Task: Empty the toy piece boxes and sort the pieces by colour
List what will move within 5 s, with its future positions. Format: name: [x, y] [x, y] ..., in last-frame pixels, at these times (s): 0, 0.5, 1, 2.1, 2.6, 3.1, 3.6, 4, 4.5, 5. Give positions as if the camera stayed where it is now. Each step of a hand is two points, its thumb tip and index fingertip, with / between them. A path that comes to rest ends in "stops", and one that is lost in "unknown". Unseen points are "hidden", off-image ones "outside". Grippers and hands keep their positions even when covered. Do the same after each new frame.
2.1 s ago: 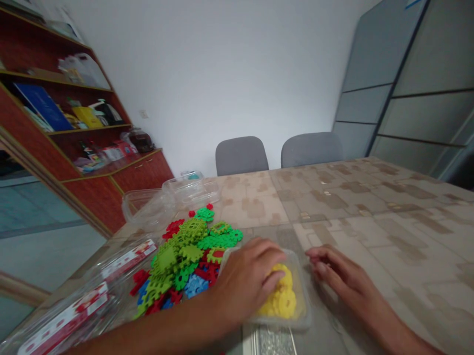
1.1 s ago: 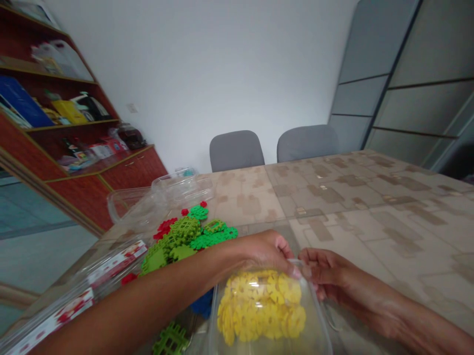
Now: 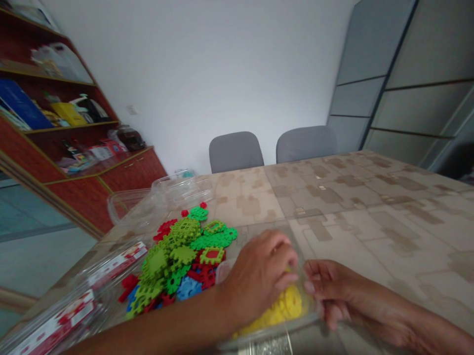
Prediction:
frosted plastic box: [270, 302] [250, 290] [249, 289] [254, 293] [256, 294] [272, 313] [257, 304] [255, 302] [251, 307] [249, 309]
clear plastic lid: [270, 294] [250, 283] [248, 281] [254, 286] [256, 286] [256, 291] [257, 296] [255, 294] [251, 300] [249, 302]
bunch of yellow snowflake pieces: [276, 308] [252, 278] [242, 280] [255, 297] [265, 300] [287, 323] [260, 307] [259, 305] [242, 295] [240, 299]
left hand: [301, 280]/[295, 272] [293, 315]/[293, 310] [291, 298]/[286, 300] [292, 277]/[290, 298] [283, 267]/[285, 280] [282, 271]/[291, 281] [283, 283]/[293, 289] [284, 288]/[292, 298] [280, 308]/[285, 317] [284, 306]/[293, 309]
right hand: [305, 290]/[311, 290] [307, 298]/[294, 290] [311, 295]/[292, 283] [312, 291]/[295, 272] [311, 278]/[295, 276] [313, 275]/[296, 274] [318, 287]/[301, 284] [311, 288]/[304, 293] [316, 312]/[300, 316] [318, 303]/[299, 307]

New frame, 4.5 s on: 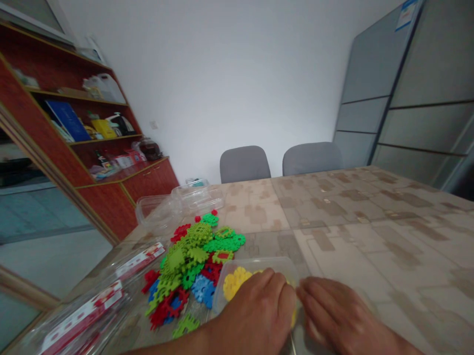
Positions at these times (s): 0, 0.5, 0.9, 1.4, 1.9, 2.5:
clear plastic lid: [258, 294] [256, 296] [251, 298] [251, 301] [257, 297] [260, 294]
bunch of yellow snowflake pieces: [250, 289] [249, 293] [249, 293] [250, 293] [262, 297] [259, 293]
left hand: [283, 302]/[288, 311] [287, 302]/[295, 307] [286, 310]/[295, 310] [280, 326]/[285, 334] [269, 318]/[270, 296] [269, 306]/[277, 288]
right hand: [314, 304]/[300, 310] [316, 296]/[300, 302] [315, 311]/[296, 298] [297, 304]/[281, 276] [292, 296]/[289, 290] [290, 268]/[291, 277]

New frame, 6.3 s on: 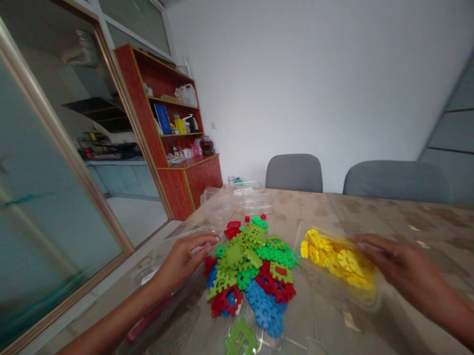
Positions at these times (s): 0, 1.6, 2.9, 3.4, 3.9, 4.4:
frosted plastic box: [337, 263] [306, 211] stops
bunch of yellow snowflake pieces: [337, 259] [280, 258] [312, 277] [311, 282] stops
pile of colourful gear pieces: [250, 273] [250, 275] [279, 275] [275, 280] [271, 280] [274, 284]
left hand: [212, 246]/[220, 244] [242, 251]/[241, 230] [277, 330]/[273, 280] [235, 292]/[228, 260] [216, 280]/[216, 266] [228, 290]/[234, 267]

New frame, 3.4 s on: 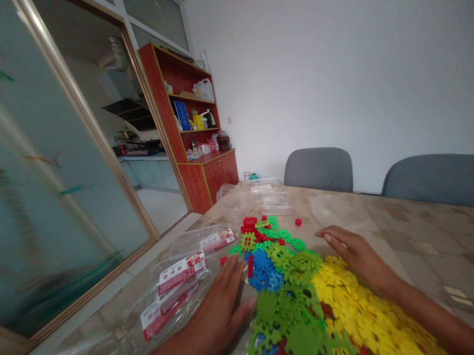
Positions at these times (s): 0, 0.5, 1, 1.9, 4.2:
pile of colourful gear pieces: [300, 296] [292, 290] [296, 296] [293, 295] [372, 329]
left hand: [252, 303]/[245, 264] [232, 285]/[232, 268] [245, 299]/[252, 273] [263, 285]/[253, 253] outside
right hand: [323, 237]/[313, 240] [246, 236]/[243, 230] [265, 247]/[258, 243] [255, 234]/[254, 227] unknown

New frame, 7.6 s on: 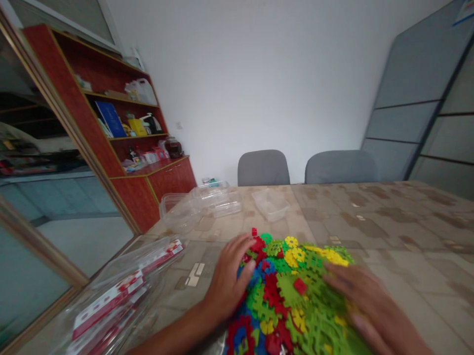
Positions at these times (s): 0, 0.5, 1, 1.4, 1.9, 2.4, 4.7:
pile of colourful gear pieces: [285, 296] [286, 294] [278, 293] [281, 299] [273, 306] [272, 305] [269, 286]
clear plastic box: [210, 193] [210, 193] [210, 193] [210, 193] [210, 193] [210, 193] [219, 188]
shallow clear plastic box: [226, 206] [226, 206] [226, 206] [226, 206] [226, 206] [226, 206] [244, 205]
left hand: [254, 261]/[257, 241] [261, 245]/[266, 235] [259, 238]/[261, 229] [250, 238]/[257, 234] [263, 249]/[270, 246] [262, 247]/[270, 245] [218, 198]/[220, 197]
right hand: [343, 312]/[325, 277] [303, 248]/[296, 239] [274, 235]/[267, 230] [313, 245]/[299, 241] [302, 274]/[289, 257] [305, 269]/[292, 255] [249, 214]/[249, 207]

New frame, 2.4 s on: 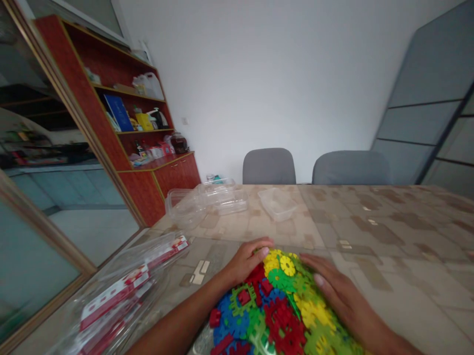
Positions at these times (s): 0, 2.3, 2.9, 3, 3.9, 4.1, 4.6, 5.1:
pile of colourful gear pieces: [277, 309] [275, 289] stops
clear plastic box: [217, 191] [226, 186] [279, 216] [280, 218] [300, 223] stops
shallow clear plastic box: [233, 205] [250, 204] [310, 200] [309, 200] [294, 201] stops
deep clear plastic box: [185, 205] [185, 205] [185, 205] [185, 205] [185, 205] [185, 205] [182, 205] [231, 220]
left hand: [269, 249]/[277, 247] [224, 195]/[226, 195] [272, 221]/[272, 222] [273, 225]/[277, 228] [253, 209]/[258, 203] [191, 190]/[187, 177] [174, 199]/[169, 197] [218, 211]/[214, 208]
right hand: [315, 274]/[300, 258] [255, 213]/[255, 206] [310, 213]/[310, 207] [309, 212]/[309, 206] [311, 202]/[307, 201] [292, 207]/[284, 209] [256, 229]/[249, 235] [259, 230]/[248, 218]

